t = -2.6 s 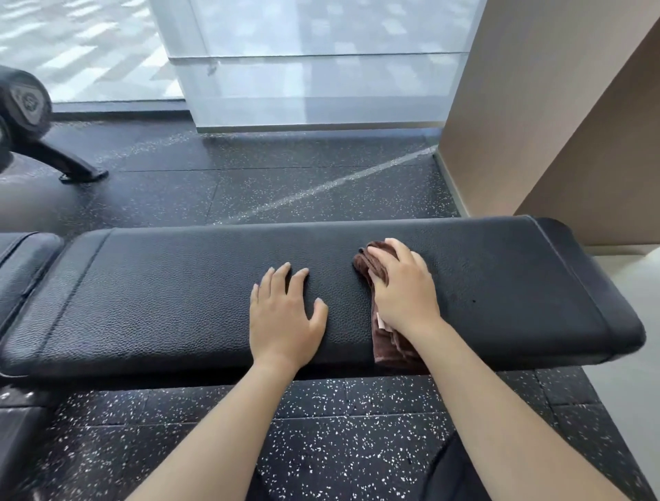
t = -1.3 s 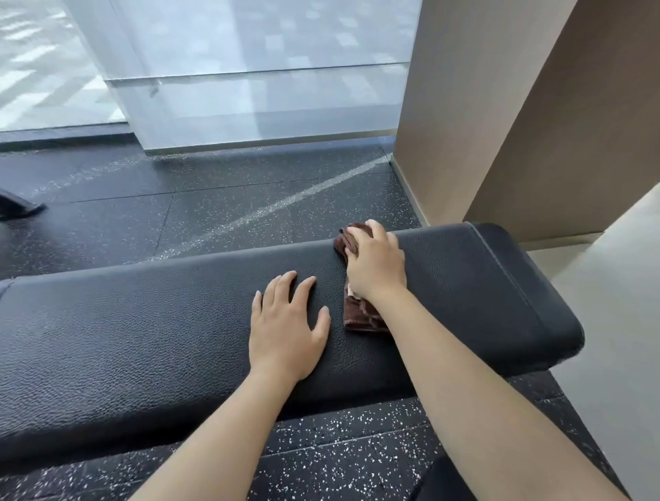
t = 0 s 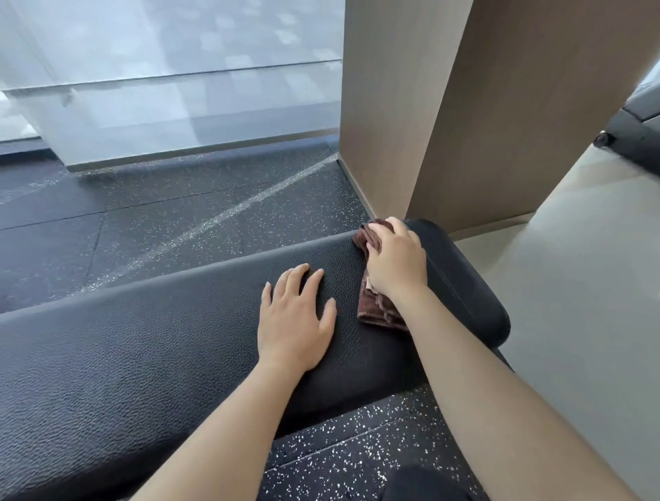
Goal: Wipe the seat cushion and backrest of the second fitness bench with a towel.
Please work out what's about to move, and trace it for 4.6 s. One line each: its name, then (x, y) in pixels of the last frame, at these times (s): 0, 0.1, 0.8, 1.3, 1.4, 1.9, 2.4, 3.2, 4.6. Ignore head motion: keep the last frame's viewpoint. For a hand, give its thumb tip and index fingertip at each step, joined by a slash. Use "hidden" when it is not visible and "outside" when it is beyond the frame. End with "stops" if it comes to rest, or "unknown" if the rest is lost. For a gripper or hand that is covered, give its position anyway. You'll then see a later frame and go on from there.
brown towel: (378, 276) (376, 268) (415, 302) (422, 260) (418, 249) (456, 332) (426, 353) (229, 314) (328, 252)
left hand: (331, 297)/(318, 267) (331, 296)/(318, 266) (349, 290)/(339, 261) (378, 289)/(354, 259) (378, 288)/(354, 258) (377, 291)/(352, 260) (352, 312)/(348, 279) (168, 324)/(166, 291) (253, 267)/(253, 259)
right hand: (373, 242)/(372, 223) (370, 235)/(368, 216) (415, 268)/(411, 242) (420, 228)/(417, 211) (414, 219)/(411, 204) (464, 291)/(464, 265) (428, 326)/(423, 292) (215, 281)/(208, 256) (322, 232)/(318, 220)

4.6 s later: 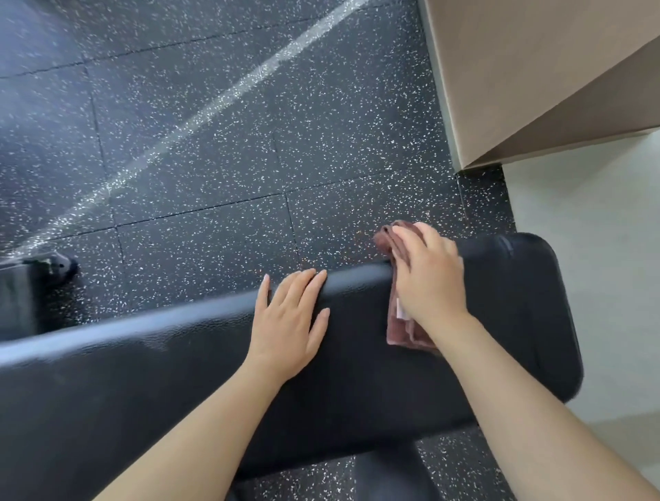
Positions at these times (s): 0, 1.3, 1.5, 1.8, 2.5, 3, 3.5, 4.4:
brown towel: (406, 286) (202, 334) (202, 330) (128, 356) (117, 362) (138, 351) outside outside
left hand: (321, 307)/(316, 277) (144, 349)/(144, 317) (146, 348)/(144, 315) (73, 366)/(71, 330) (52, 375)/(52, 337) (51, 374)/(54, 337) outside outside
right hand: (402, 254)/(397, 228) (176, 321)/(180, 282) (172, 298)/(175, 277) (105, 330)/(110, 307) (117, 340)/(108, 311) (123, 317)/(126, 294) outside outside

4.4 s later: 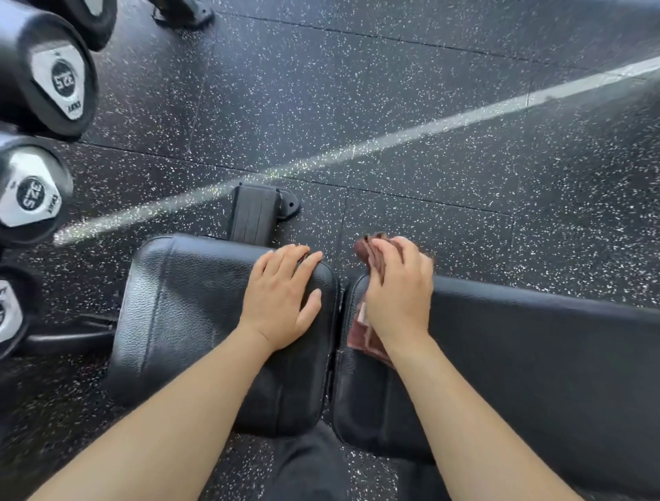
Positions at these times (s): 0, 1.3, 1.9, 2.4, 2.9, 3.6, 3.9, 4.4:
brown towel: (375, 300) (207, 269) (242, 284) (295, 373) hidden hidden hidden hidden
left hand: (317, 290)/(314, 256) (161, 304)/(150, 268) (162, 302)/(149, 267) (179, 332)/(177, 277) unknown
right hand: (374, 265)/(375, 241) (189, 231)/(188, 216) (236, 258)/(232, 229) (290, 321)/(288, 283) unknown

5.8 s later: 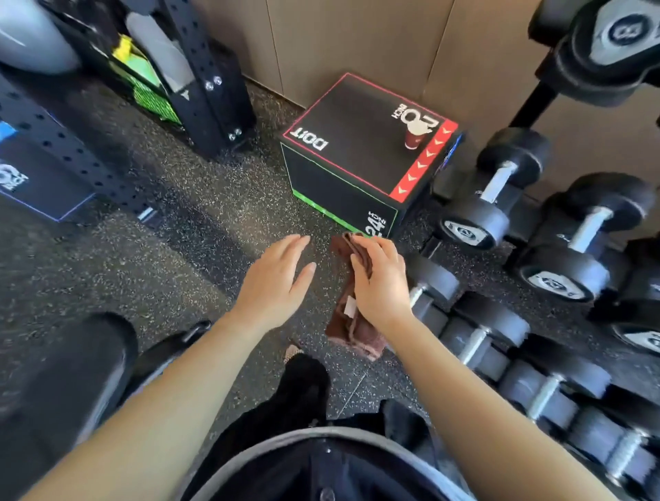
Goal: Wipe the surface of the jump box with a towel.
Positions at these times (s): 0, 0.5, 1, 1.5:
brown towel: (355, 296) (327, 180) (355, 107) (356, 121)
left hand: (312, 262)/(307, 235) (295, 144)/(298, 129) (336, 73)/(340, 67) (348, 90)/(354, 88)
right hand: (356, 256)/(353, 237) (333, 147)/(335, 136) (361, 84)/(364, 79) (367, 108)/(373, 108)

